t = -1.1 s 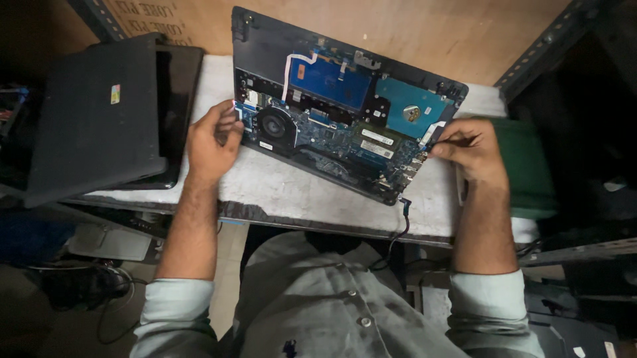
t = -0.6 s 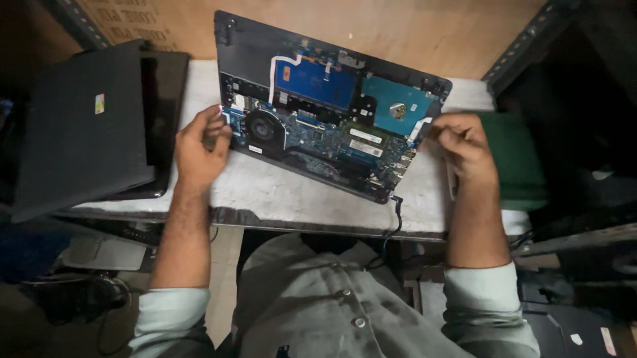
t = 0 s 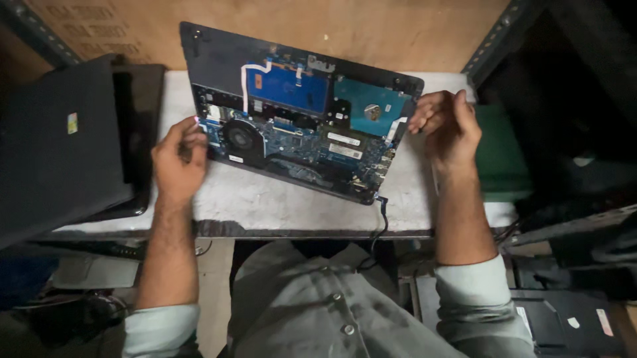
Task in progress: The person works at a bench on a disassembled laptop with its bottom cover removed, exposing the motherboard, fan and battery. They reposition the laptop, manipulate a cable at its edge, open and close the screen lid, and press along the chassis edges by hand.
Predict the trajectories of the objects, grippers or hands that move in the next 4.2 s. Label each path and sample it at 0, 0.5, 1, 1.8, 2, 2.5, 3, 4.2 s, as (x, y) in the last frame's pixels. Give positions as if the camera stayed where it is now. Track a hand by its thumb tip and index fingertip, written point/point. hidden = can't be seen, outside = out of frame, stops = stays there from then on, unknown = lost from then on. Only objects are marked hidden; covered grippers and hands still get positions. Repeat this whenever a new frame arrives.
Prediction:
open laptop with exposed motherboard: (296, 118) (295, 120) (292, 121) (303, 117) (310, 113) (314, 110) stops
left hand: (199, 138)/(195, 117) (199, 136)/(193, 120) (197, 136)/(193, 120) (209, 130)/(204, 115) (215, 127)/(210, 111) (217, 124)/(213, 110) stops
right hand: (466, 93)/(423, 106) (459, 99)/(416, 109) (462, 98)/(415, 112) (456, 96)/(420, 106) (454, 99)/(413, 104) (453, 103)/(418, 103) stops

